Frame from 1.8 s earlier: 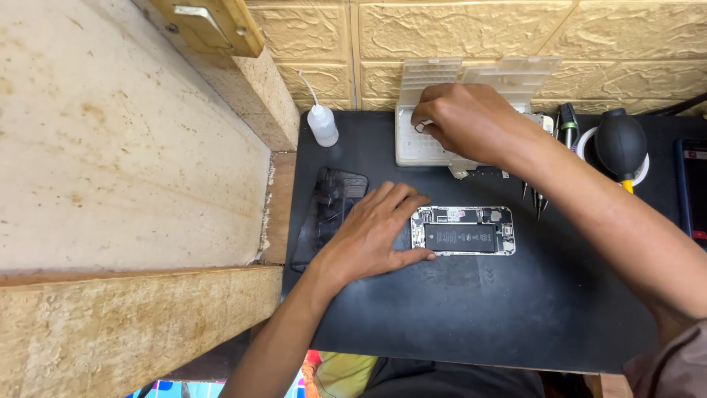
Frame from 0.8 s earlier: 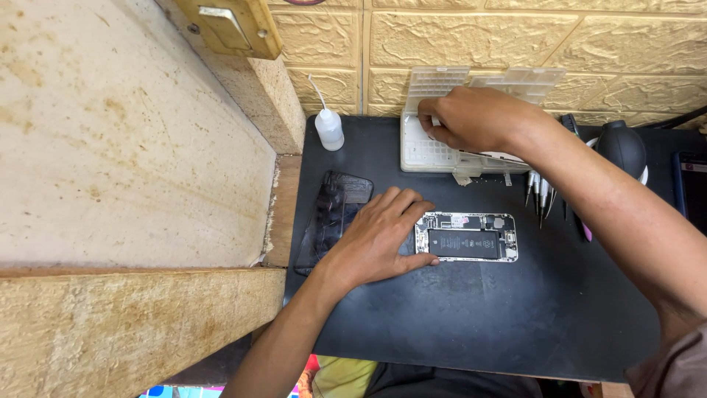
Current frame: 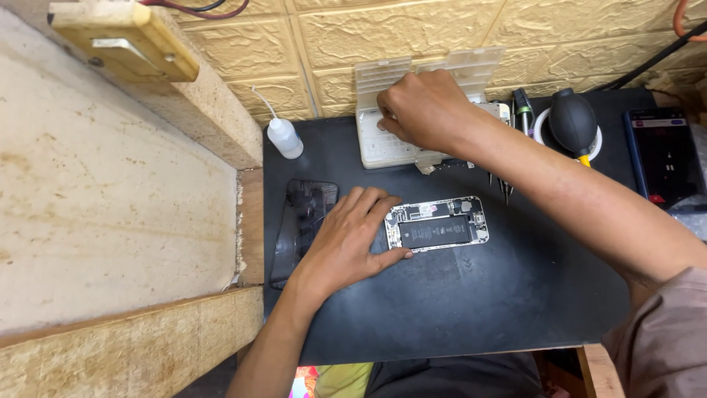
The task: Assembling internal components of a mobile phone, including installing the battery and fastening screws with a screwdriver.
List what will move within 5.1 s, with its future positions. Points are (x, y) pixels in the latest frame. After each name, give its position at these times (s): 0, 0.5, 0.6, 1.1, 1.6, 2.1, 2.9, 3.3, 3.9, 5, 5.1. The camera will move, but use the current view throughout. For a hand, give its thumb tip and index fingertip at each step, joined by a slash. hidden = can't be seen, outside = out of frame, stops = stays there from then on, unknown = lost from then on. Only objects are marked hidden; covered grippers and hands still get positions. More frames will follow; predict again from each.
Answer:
small silver SIM tray: (382, 126) (379, 126) hidden hidden hidden hidden (443, 211) (443, 211) (445, 196) (427, 208) (429, 209)
left hand: (413, 253)/(399, 203) (409, 254)/(400, 203) (408, 255)/(401, 202) (407, 254)/(403, 202) (409, 254)/(404, 203) (413, 259)/(416, 207) (422, 244)/(426, 218) (420, 243)/(425, 219) (421, 243)/(419, 217) (420, 245)/(419, 211) (421, 245)/(419, 211)
right hand: (381, 122)/(400, 118) (389, 124)/(389, 120) (390, 124)/(388, 120) (387, 111)/(379, 115) (371, 125)/(372, 129) (393, 153)/(391, 145) (444, 213)/(445, 205) (445, 212)/(443, 207) (451, 199)/(453, 194) (434, 213)/(426, 207) (433, 216)/(430, 212)

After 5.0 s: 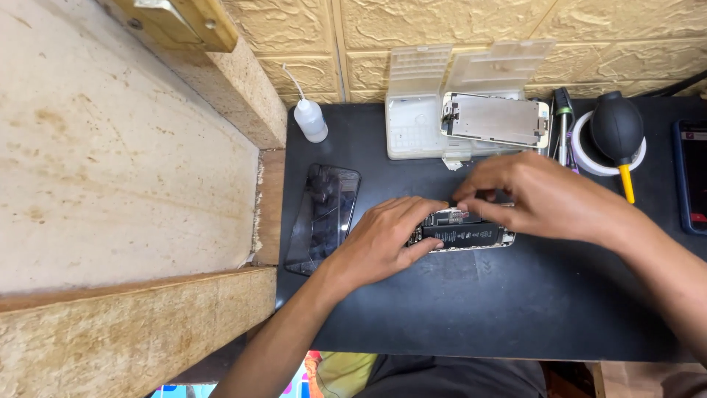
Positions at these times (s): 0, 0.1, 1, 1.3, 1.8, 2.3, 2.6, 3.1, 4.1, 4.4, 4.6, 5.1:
small silver SIM tray: (455, 206) (455, 207) hidden hidden hidden (400, 106) stops
left hand: (443, 243)/(445, 209) (444, 244)/(446, 209) (443, 243)/(445, 207) (442, 242)/(446, 205) (441, 244)/(443, 207) (441, 243)/(443, 205) (440, 241)/(443, 198) (448, 257)/(444, 195) (440, 253)/(436, 194) (443, 252)/(438, 196) (449, 245)/(443, 199) (451, 244)/(443, 199)
right hand: (462, 212)/(453, 205) (461, 215)/(457, 210) (458, 213)/(466, 212) (456, 209)/(466, 207) (446, 141)/(451, 141) (433, 89)/(438, 90) (525, 137)/(523, 131) (508, 210)/(504, 195) (491, 220)/(485, 199) (483, 219)/(475, 206) (486, 216)/(478, 200) (563, 173)/(564, 162)

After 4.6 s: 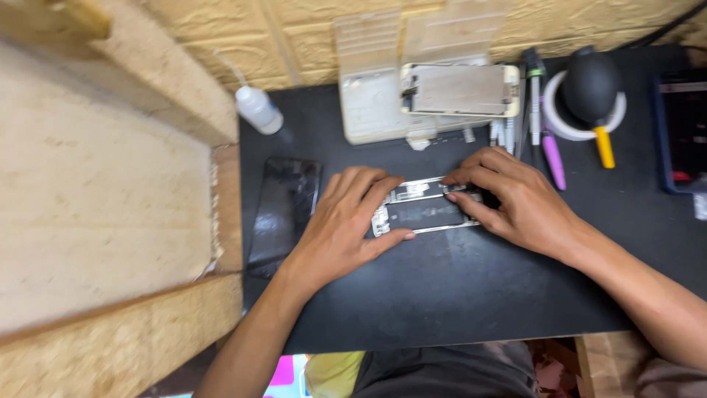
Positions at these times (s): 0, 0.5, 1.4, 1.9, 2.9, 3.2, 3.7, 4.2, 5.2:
metal tweezers: (523, 116) (523, 116) (527, 103) (546, 119) (491, 174) (506, 193) (494, 204) (502, 267) (489, 282)
right hand: (452, 198)/(443, 181) (532, 143)/(532, 130) (519, 152)/(522, 135) (558, 154)/(558, 115) (483, 204)/(481, 199) (467, 219)/(463, 212) (468, 229)/(459, 219) (470, 253)/(466, 246) (465, 262)/(483, 273)

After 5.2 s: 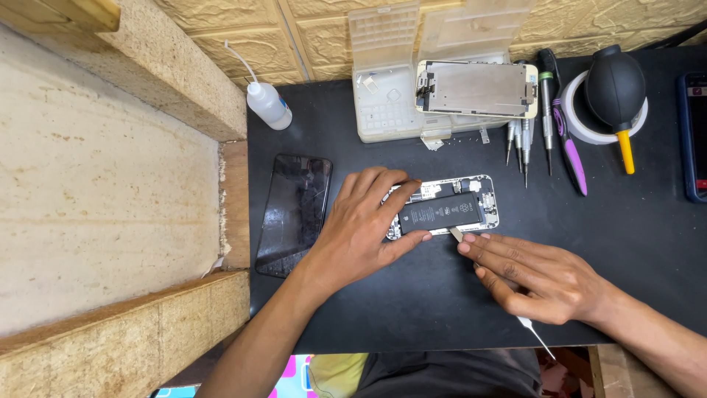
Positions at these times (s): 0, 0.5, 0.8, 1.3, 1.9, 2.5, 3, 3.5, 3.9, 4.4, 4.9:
black phone battery: (439, 212) (439, 212) (441, 209) (442, 197) (438, 188) (437, 183) (338, 108) (361, 90) (373, 96) stops
metal tweezers: (506, 294) (509, 292) (515, 293) (527, 296) (526, 294) (526, 293) (554, 283) (556, 289) (585, 186) (577, 136) (572, 137)
left hand: (429, 232)/(418, 187) (431, 232)/(418, 188) (432, 225)/(417, 188) (426, 205)/(420, 184) (417, 202)/(415, 193) (411, 196)/(416, 190) (330, 145)/(329, 126) (352, 118)/(356, 90) (365, 130)/(370, 100) (363, 140)/(370, 101) (373, 133)/(367, 90)
right hand: (478, 268)/(496, 280) (480, 267)/(498, 275) (485, 269)/(488, 261) (489, 272)/(497, 266) (494, 274)/(501, 263) (492, 271)/(504, 266) (507, 259)/(514, 256) (504, 267)/(514, 259) (559, 207)/(559, 172) (572, 165)/(584, 121) (566, 158)/(568, 126)

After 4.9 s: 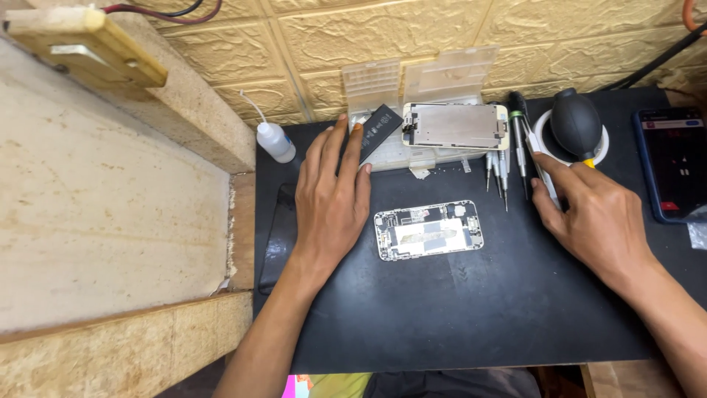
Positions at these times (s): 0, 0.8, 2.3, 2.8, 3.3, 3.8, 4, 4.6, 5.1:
opened white phone chassis: (429, 230) (428, 228) (425, 233) (424, 234) (426, 233) (424, 233) (424, 233) (422, 234) (420, 253)
metal tweezers: (541, 164) (521, 158) (501, 147) stops
left hand: (366, 162)/(359, 126) (419, 262)/(411, 205) (413, 265)/(408, 208) (412, 268)/(407, 210) (413, 268)/(408, 210) (408, 271)/(403, 205) (397, 269)/(395, 205) (389, 249)/(387, 212) (397, 297)/(380, 250)
right hand: (539, 183)/(538, 155) (528, 183)/(526, 165) (462, 207)/(449, 209) (463, 208)/(447, 213) (468, 203)/(433, 208) (449, 210)/(446, 205) (451, 214)/(445, 203) (445, 241)/(440, 210) (438, 275)/(415, 231)

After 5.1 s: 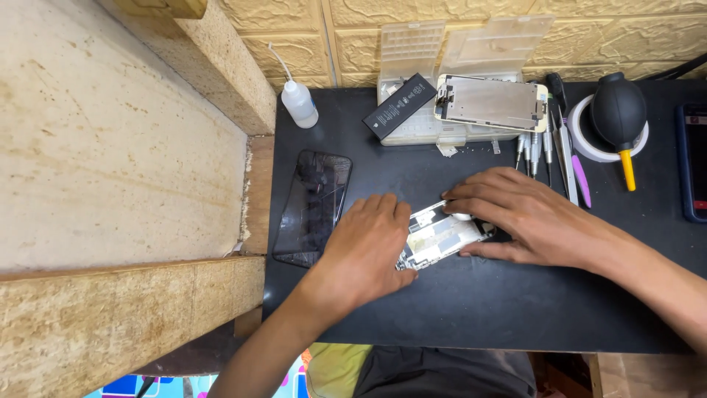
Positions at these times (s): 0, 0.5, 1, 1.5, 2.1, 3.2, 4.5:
opened white phone chassis: (442, 233) (422, 230) (425, 208) (421, 203) stops
left hand: (413, 276)/(400, 227) (410, 280)/(390, 251) (427, 263)/(401, 240) (399, 255)/(397, 243) (410, 188)/(404, 180) (407, 195)/(402, 183) (407, 195)/(404, 181)
right hand: (463, 256)/(443, 209) (441, 208)/(440, 180) (451, 218)/(447, 194) (429, 255)/(422, 242) (426, 256)/(420, 247) (423, 247)/(428, 251) (450, 253)/(438, 237)

